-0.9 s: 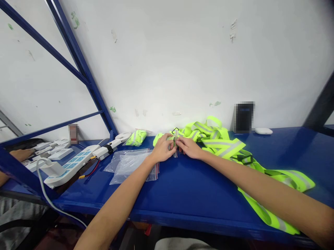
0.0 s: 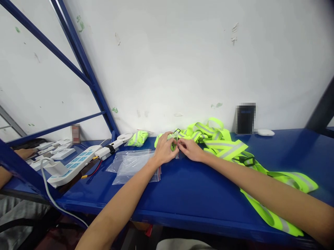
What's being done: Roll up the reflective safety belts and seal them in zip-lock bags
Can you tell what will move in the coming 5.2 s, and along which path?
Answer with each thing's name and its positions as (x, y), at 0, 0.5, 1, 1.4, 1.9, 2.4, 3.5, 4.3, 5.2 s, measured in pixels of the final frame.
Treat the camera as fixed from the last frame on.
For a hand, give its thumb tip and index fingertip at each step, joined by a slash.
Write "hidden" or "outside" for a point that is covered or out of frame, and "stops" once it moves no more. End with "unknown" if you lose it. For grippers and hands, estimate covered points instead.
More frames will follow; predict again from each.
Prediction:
left hand: (176, 147)/(176, 145) (176, 146)/(176, 146) (175, 147)/(176, 147) (175, 145)/(176, 146) (174, 146)/(175, 147) (175, 146)/(175, 147) (175, 143)/(176, 148) (169, 139)/(171, 141) (173, 140)/(173, 143)

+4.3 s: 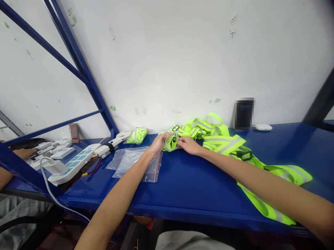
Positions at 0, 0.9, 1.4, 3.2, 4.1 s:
neon yellow reflective belt: (170, 142) (168, 142) (171, 137) (206, 113) (201, 144)
clear zip-lock bag: (169, 142) (167, 144) (168, 142) (154, 162) (135, 153)
left hand: (168, 136)/(170, 137) (172, 137)/(172, 140) (164, 129)/(169, 132) (133, 163)/(141, 155) (123, 168)/(128, 155)
right hand: (178, 142)/(180, 147) (175, 145)/(173, 145) (173, 131)/(171, 131) (236, 68)/(236, 70) (177, 128)/(173, 123)

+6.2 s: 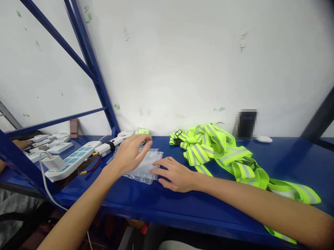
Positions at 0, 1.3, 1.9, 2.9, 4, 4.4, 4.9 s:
neon yellow reflective belt: (142, 133) (167, 127) (173, 142) (173, 142) (176, 141) (180, 136) (185, 111)
clear zip-lock bag: (144, 132) (173, 124) (176, 141) (176, 145) (179, 140) (179, 135) (167, 123)
left hand: (146, 150)/(146, 144) (165, 139)/(163, 124) (171, 149)/(173, 133) (176, 144)/(176, 149) (180, 153)/(175, 131) (181, 147)/(174, 125) (164, 130)/(161, 114)
right hand: (159, 181)/(151, 173) (185, 120)/(192, 127) (179, 137)/(181, 141) (180, 143)/(184, 148) (184, 136)/(185, 141) (188, 122)/(187, 125) (211, 93)/(207, 96)

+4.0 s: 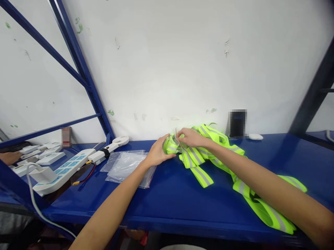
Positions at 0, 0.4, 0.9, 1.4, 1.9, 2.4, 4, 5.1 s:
neon yellow reflective belt: (172, 144) (176, 139) (178, 114) (202, 100) (196, 108) (171, 135) (161, 136) (174, 139)
clear zip-lock bag: (174, 143) (173, 138) (157, 127) (126, 142) (138, 168) (139, 162) stops
left hand: (176, 156)/(170, 134) (176, 150)/(168, 128) (159, 134)/(155, 119) (117, 124)/(126, 124) (145, 165)/(149, 157) (139, 148)/(142, 142) unknown
right hand: (179, 139)/(180, 144) (181, 124)/(180, 128) (199, 96)/(196, 99) (225, 91)/(227, 91) (216, 95)/(214, 95) (210, 96)/(206, 95) (171, 130)/(171, 119) (189, 110)/(185, 113)

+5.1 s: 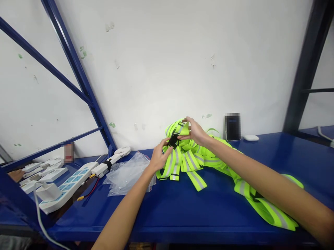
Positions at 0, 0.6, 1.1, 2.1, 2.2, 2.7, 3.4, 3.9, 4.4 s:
neon yellow reflective belt: (174, 146) (170, 154) (167, 151) (171, 140) (172, 141) (166, 134) (166, 119) (149, 118) (167, 146)
left hand: (170, 148)/(171, 139) (167, 146)/(168, 146) (158, 142)/(159, 145) (165, 122)/(172, 118) (168, 123)/(173, 120) (156, 114)/(158, 110) (139, 103)/(137, 100) (118, 100)/(120, 93) (131, 105)/(128, 103)
right hand: (185, 118)/(182, 121) (184, 125)/(185, 116) (184, 130)/(176, 131) (183, 126)/(178, 116) (183, 124)/(181, 118) (183, 129)/(182, 113) (207, 97)/(199, 111) (194, 116)/(197, 115) (193, 154)/(190, 143)

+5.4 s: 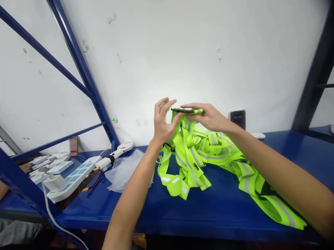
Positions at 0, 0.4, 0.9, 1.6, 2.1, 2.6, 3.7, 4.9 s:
neon yellow reflective belt: (182, 149) (183, 150) (186, 158) (186, 154) (187, 154) (187, 154) (187, 160) (187, 153)
right hand: (186, 117)/(179, 106) (190, 120)/(177, 112) (181, 129)/(175, 121) (184, 132)/(177, 114) (187, 126)/(184, 112) (188, 125)/(185, 111) (181, 131)/(174, 119) (179, 135)/(177, 130)

